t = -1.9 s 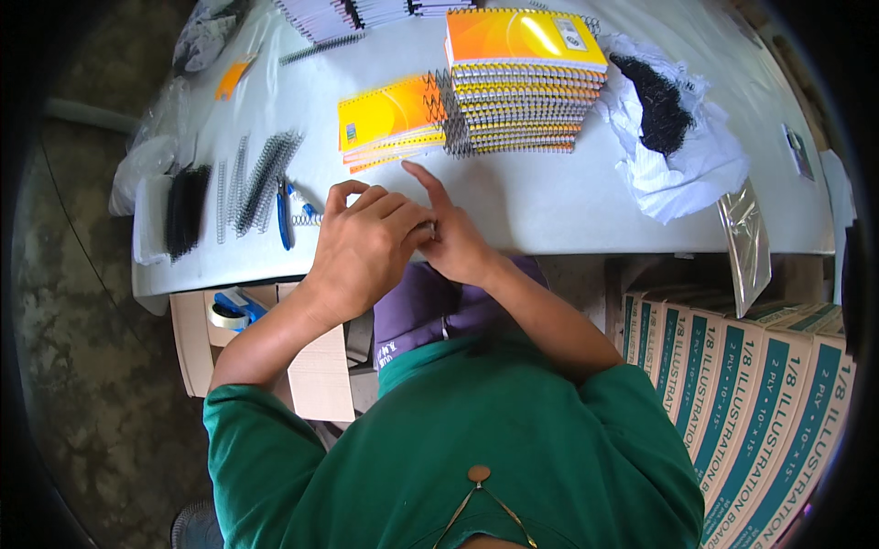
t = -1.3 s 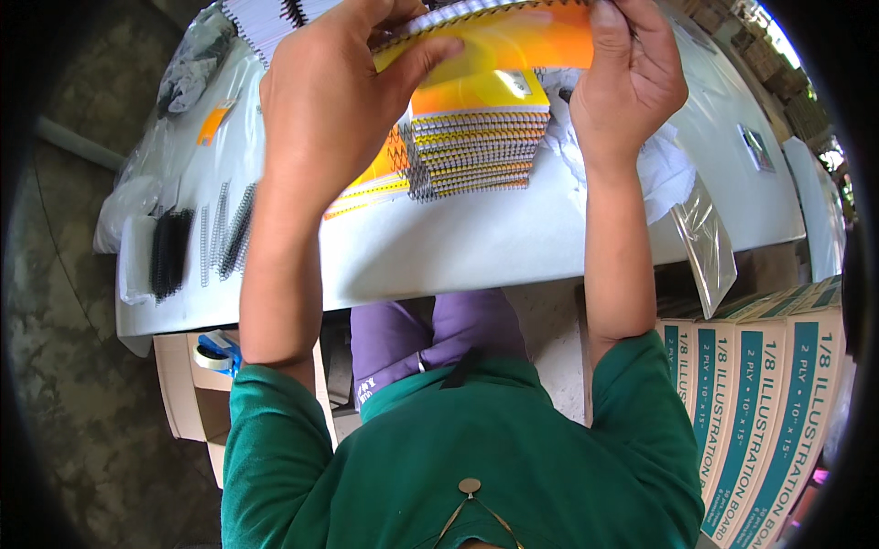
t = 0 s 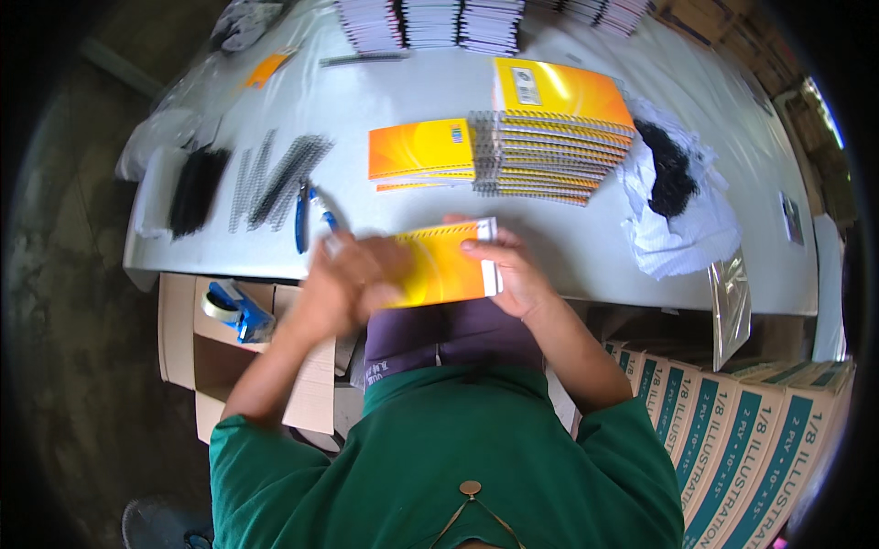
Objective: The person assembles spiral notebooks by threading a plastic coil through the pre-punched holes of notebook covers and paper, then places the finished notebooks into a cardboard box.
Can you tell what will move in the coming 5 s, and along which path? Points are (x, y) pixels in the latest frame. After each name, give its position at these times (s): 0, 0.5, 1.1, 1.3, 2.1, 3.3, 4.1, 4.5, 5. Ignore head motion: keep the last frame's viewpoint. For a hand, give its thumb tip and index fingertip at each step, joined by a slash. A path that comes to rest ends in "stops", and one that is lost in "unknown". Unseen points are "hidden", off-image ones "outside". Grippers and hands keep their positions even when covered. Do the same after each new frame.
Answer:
yellow-orange notebook: (437, 265) (434, 211) (437, 213) (437, 217) (420, 268) (422, 268) (423, 255) (424, 250) (544, 56)
black spiral coil: hidden (259, 167) (333, 208) (334, 206) (346, 235) (374, 231) (396, 239) (402, 235) (584, 22)
left hand: (370, 259)/(381, 233) (278, 162)/(271, 147) (366, 207)/(362, 211) (371, 208)/(365, 205) (411, 278)/(345, 202) (451, 311)/(413, 223) (442, 266)/(455, 244) (439, 256)/(452, 241) (534, 88)/(520, 54)
right hand: (476, 234)/(453, 224) (459, 228)/(452, 206) (455, 223)/(446, 201) (453, 228)/(446, 206) (440, 272)/(419, 251) (418, 275)/(410, 246) (424, 261)/(423, 254) (427, 258)/(428, 256) (658, 125)/(650, 95)

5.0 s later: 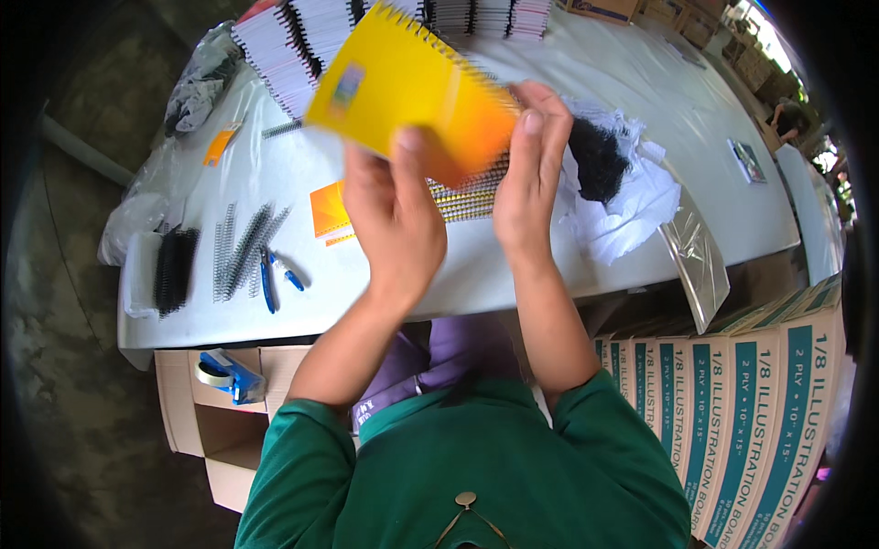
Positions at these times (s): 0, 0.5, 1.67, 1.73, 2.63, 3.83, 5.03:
yellow-orange notebook: (412, 99) (468, 110) (461, 109) stops
yellow-orange notebook: (336, 206) (336, 206) (381, 257) stops
black spiral coil: (446, 52) (475, 86) (470, 86) (470, 86) (470, 86) hidden hidden
black spiral coil: hidden hidden (239, 228) (238, 230) (278, 230) (275, 216) (297, 268)
left hand: (407, 131)/(393, 104) (411, 122)/(398, 124) (251, 227)/(245, 228) (238, 223)/(232, 219) (286, 227)/(281, 223) (283, 211)/(270, 216) (322, 263)/(320, 269)
right hand: (540, 121)/(536, 94) (531, 112)/(524, 99) (405, 264)/(393, 247) (405, 256)/(394, 241) (401, 270)/(386, 258) (399, 273)/(383, 260) (400, 265)/(388, 247)

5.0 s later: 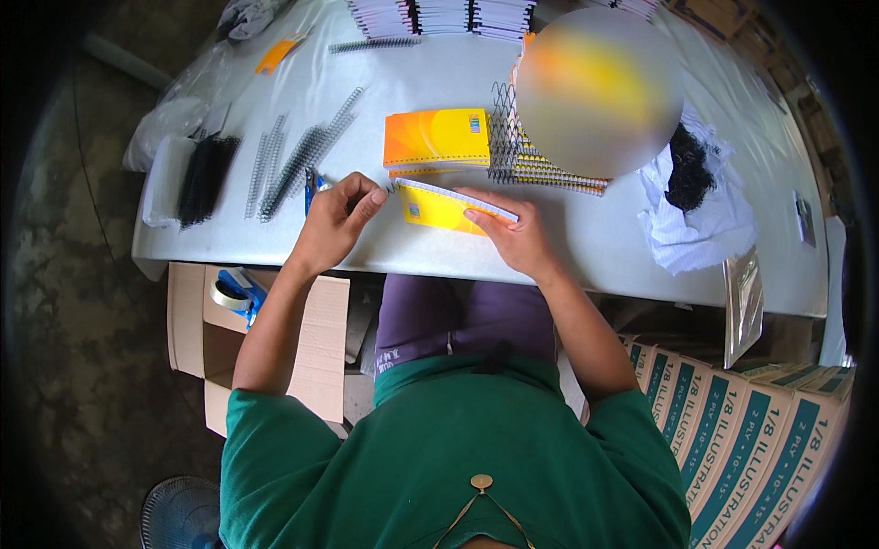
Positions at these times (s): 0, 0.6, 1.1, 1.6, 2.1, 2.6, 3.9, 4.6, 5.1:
yellow-orange notebook: (452, 207) (450, 220) (439, 255) (432, 266) (433, 247) (445, 224) (586, 66) stops
yellow-orange notebook: (437, 137) (437, 137) (437, 137) (437, 137) (437, 137) (437, 137) (454, 236) (450, 197) (462, 205)
black spiral coil: (350, 195) (360, 199) (374, 220) (387, 239) (403, 226) (414, 222) (564, 87) stops
left hand: (382, 194)/(376, 201) (387, 217)/(392, 181) (434, 312)/(404, 239) (456, 302)/(420, 220) (471, 281)/(465, 238) (467, 242)/(474, 206) (425, 240)/(420, 236) (443, 212)/(425, 184) (418, 219)/(381, 160)
right hand: (469, 215)/(460, 192) (465, 229)/(454, 205) (455, 263)/(435, 235) (441, 267)/(427, 229) (441, 255)/(455, 188) (449, 246)/(470, 183) (450, 278)/(465, 221) (462, 228)/(462, 194) (494, 230)/(482, 196)

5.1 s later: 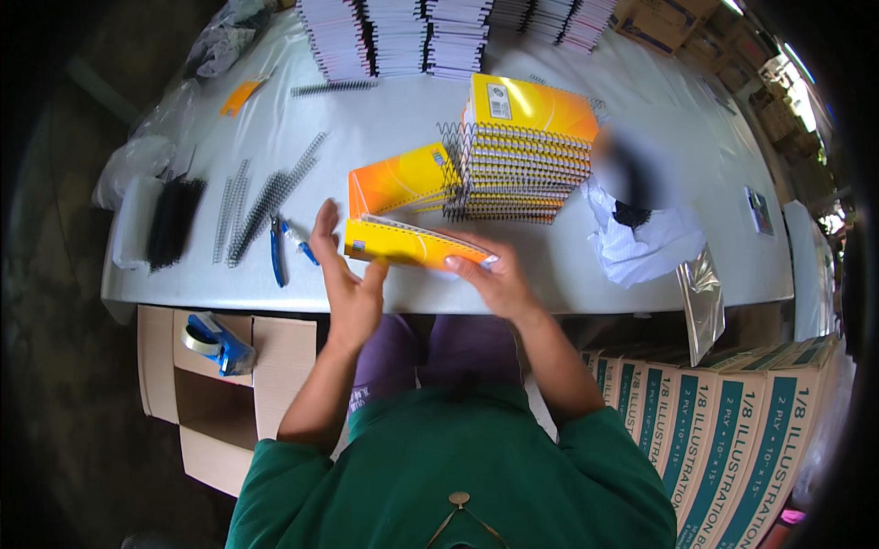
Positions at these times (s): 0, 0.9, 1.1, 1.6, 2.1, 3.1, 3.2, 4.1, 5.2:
yellow-orange notebook: (416, 244) (412, 253) (413, 253) (411, 252) (412, 245) (397, 267) (394, 269) (383, 296) (408, 265)
black spiral coil: (298, 170) (298, 170) (308, 196) (296, 194) (317, 241) (324, 242) (324, 246) (322, 285) (347, 243)
left hand: (376, 262)/(339, 207) (306, 167)/(298, 162) (312, 195)/(302, 182) (292, 205)/(281, 201) (343, 232)/(341, 244) (359, 258)/(347, 215) (360, 261)/(346, 219) (389, 323)/(327, 256) (361, 257)/(366, 239)
right hand: (447, 266)/(434, 235) (427, 262)/(425, 245) (425, 264)/(416, 243) (424, 263)/(412, 239) (428, 255)/(416, 233) (413, 279)/(401, 256) (414, 282)/(402, 257) (410, 299)/(389, 282) (424, 274)/(414, 251)

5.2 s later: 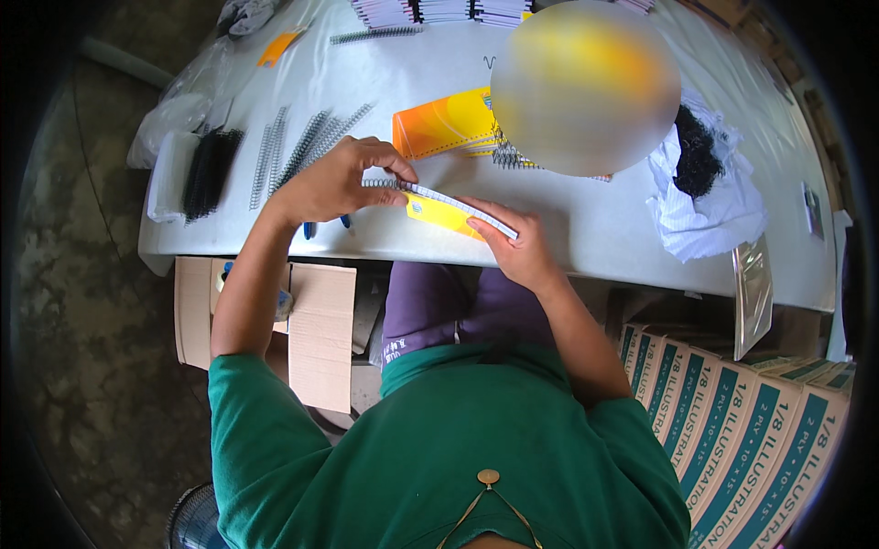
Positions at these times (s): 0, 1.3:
yellow-orange notebook: (456, 213) (428, 244)
black spiral coil: (389, 184) (399, 224)
left hand: (405, 200)/(411, 182) (450, 315)/(425, 248)
right hand: (472, 222)/(462, 198) (451, 256)/(432, 228)

